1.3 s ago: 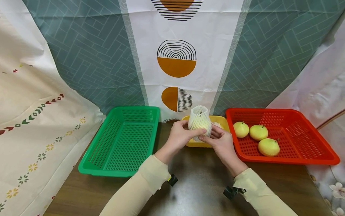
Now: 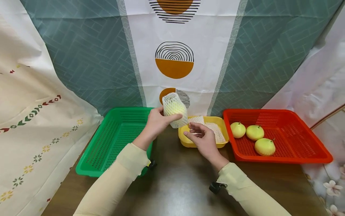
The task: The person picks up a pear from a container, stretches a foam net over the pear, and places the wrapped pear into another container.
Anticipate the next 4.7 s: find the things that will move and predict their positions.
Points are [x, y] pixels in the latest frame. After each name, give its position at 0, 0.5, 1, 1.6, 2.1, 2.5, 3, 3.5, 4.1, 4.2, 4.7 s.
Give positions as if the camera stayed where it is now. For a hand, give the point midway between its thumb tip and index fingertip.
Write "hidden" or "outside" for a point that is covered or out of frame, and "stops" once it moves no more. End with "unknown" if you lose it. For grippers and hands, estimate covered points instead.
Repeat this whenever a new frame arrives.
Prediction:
pear in white foam net: [175, 110] [156, 104] [143, 104] [137, 107] [141, 118] [145, 122] stops
left hand: [176, 113] [155, 107] [142, 105] [134, 108] [138, 119] [142, 123] [142, 124] [142, 123] [140, 112] [142, 107] [161, 99]
right hand: [186, 128] [157, 138] [148, 142] [147, 144] [148, 144] [148, 144] [148, 144] [147, 144] [151, 139] [154, 135] [169, 127]

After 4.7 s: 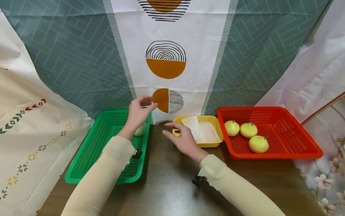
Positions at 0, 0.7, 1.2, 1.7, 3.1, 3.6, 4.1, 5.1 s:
yellow-green pear: [258, 144] [258, 144] [258, 144] [258, 144] hidden hidden [259, 140] [232, 126]
left hand: [153, 101] [176, 118] [195, 119] [219, 134] [230, 147] [231, 147] [231, 147] [216, 133]
right hand: [162, 129] [179, 136] [220, 118] [259, 124] unknown

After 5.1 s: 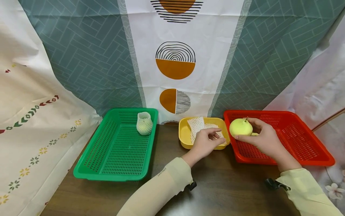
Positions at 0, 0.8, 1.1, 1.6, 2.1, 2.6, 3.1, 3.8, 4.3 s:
yellow-green pear: [241, 128] [213, 135] [209, 136] [203, 143] [201, 155] [200, 160] stops
left hand: [223, 135] [209, 136] [206, 138] [201, 145] [198, 157] [196, 163] [196, 164] [197, 164] [195, 152]
right hand: [239, 128] [211, 134] [207, 135] [202, 144] [200, 156] [198, 162] [198, 163] [199, 163] [202, 158]

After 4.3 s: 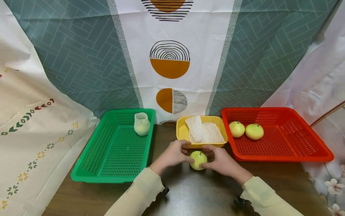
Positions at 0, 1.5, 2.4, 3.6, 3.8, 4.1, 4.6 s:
white foam net: [195, 128] [195, 128] [192, 127] [186, 121] [187, 120] [187, 115] [196, 116]
left hand: [192, 152] [178, 126] [180, 131] [179, 130] [182, 129] [189, 129] [188, 126]
right hand: [199, 157] [198, 129] [197, 133] [194, 129] stops

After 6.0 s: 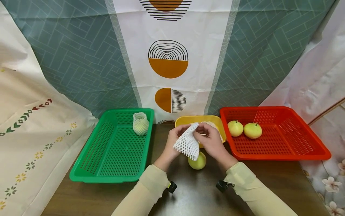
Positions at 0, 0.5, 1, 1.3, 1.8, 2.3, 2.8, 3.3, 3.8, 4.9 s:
white foam net: [188, 142] [186, 141] [187, 141] [189, 143] [191, 133] [193, 139] [195, 147] [197, 152] stops
left hand: [190, 130] [191, 131] [190, 132] [190, 132] [186, 132] [188, 138] [190, 147] [190, 150] [187, 150] [197, 159]
right hand: [192, 130] [192, 132] [193, 133] [193, 133] [198, 130] [199, 139] [202, 149] [205, 152] [206, 149] [196, 157]

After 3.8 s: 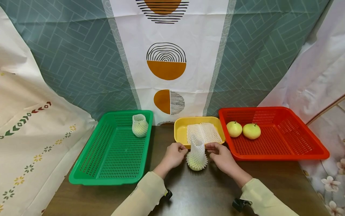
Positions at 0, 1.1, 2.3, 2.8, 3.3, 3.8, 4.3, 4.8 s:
yellow-green pear: [197, 161] [196, 161] [196, 161] [196, 161] [196, 159] [193, 141] [193, 139] [192, 137]
white foam net: [197, 154] [196, 154] [196, 156] [196, 157] [196, 155] [193, 135] [192, 132] [191, 132]
left hand: [186, 151] [196, 160] [195, 162] [194, 164] [195, 160] [188, 137] stops
right hand: [205, 150] [195, 158] [197, 158] [197, 162] [196, 158] [198, 134] stops

